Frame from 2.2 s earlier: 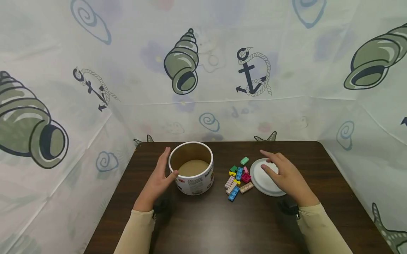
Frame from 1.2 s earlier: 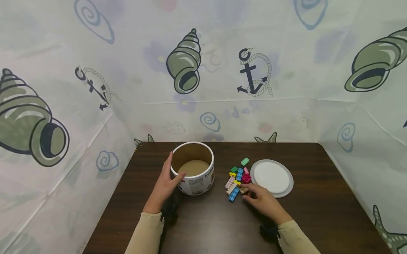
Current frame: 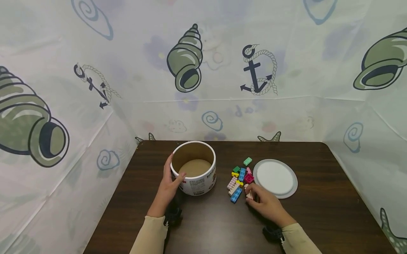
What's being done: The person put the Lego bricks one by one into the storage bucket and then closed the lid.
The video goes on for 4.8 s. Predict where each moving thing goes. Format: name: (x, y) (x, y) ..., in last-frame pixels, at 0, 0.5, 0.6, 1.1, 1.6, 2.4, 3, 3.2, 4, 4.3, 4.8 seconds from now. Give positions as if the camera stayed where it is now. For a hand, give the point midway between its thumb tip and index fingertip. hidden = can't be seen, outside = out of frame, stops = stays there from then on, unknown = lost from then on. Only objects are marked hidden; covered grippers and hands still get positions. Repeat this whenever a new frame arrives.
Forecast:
long beige Lego brick: (249, 193) (248, 185) (249, 183) (248, 167) (242, 157) (210, 147) (194, 145) (194, 145) (192, 175) stops
right hand: (240, 196) (244, 187) (245, 186) (246, 167) (241, 155) (212, 144) (195, 141) (194, 140) (195, 140) (196, 139) (205, 148)

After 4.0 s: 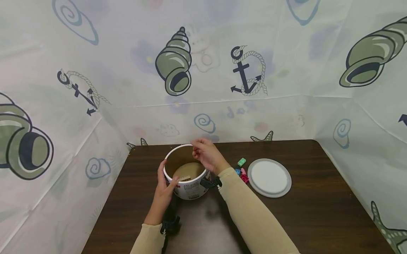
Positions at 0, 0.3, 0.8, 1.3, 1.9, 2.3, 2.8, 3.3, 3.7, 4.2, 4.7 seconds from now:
right hand: (187, 143) (188, 143) (197, 151) (213, 168) (236, 174) (238, 176) (238, 176) (236, 178) (237, 178) (239, 174) (242, 172)

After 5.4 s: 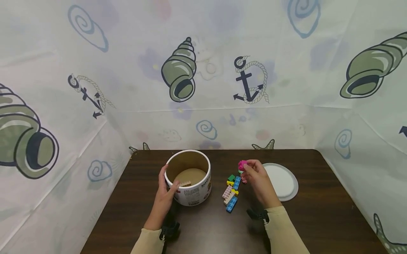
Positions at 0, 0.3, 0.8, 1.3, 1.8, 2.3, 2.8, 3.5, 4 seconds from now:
magenta Lego brick: (242, 165) (230, 155) (201, 150) (191, 150) (190, 153) (182, 178) stops
right hand: (239, 163) (226, 153) (198, 146) (187, 147) (186, 149) (188, 149) (190, 149) (211, 171) (233, 179)

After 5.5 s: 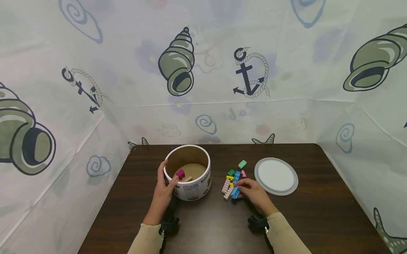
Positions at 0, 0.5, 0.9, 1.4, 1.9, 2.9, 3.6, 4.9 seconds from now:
long blue Lego brick: (235, 193) (239, 190) (239, 185) (238, 175) (234, 171) (192, 146) (194, 149) hidden
right hand: (231, 186) (234, 184) (234, 183) (236, 177) (233, 167) (190, 142) (189, 142) (186, 144)

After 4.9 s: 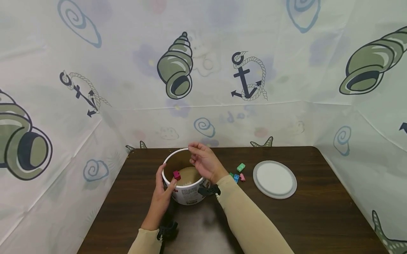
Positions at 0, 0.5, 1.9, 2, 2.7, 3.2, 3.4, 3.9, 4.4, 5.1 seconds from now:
right hand: (185, 147) (201, 152) (233, 179) (232, 179) (229, 179) (230, 181) (231, 181) (232, 183) (234, 178) (230, 177)

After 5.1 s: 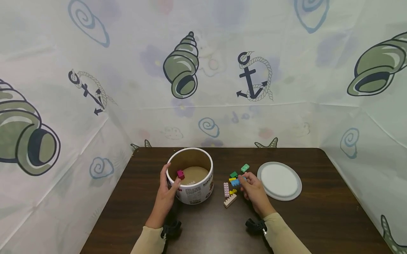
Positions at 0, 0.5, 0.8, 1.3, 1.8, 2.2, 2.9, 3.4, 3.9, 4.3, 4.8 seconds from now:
long blue Lego brick: (237, 183) (226, 167) (214, 162) (197, 148) (194, 153) (193, 155) hidden hidden hidden hidden hidden
right hand: (234, 177) (225, 160) (211, 154) (196, 144) (193, 148) (193, 147) (188, 155) (198, 170) (234, 175) (239, 176) (238, 180)

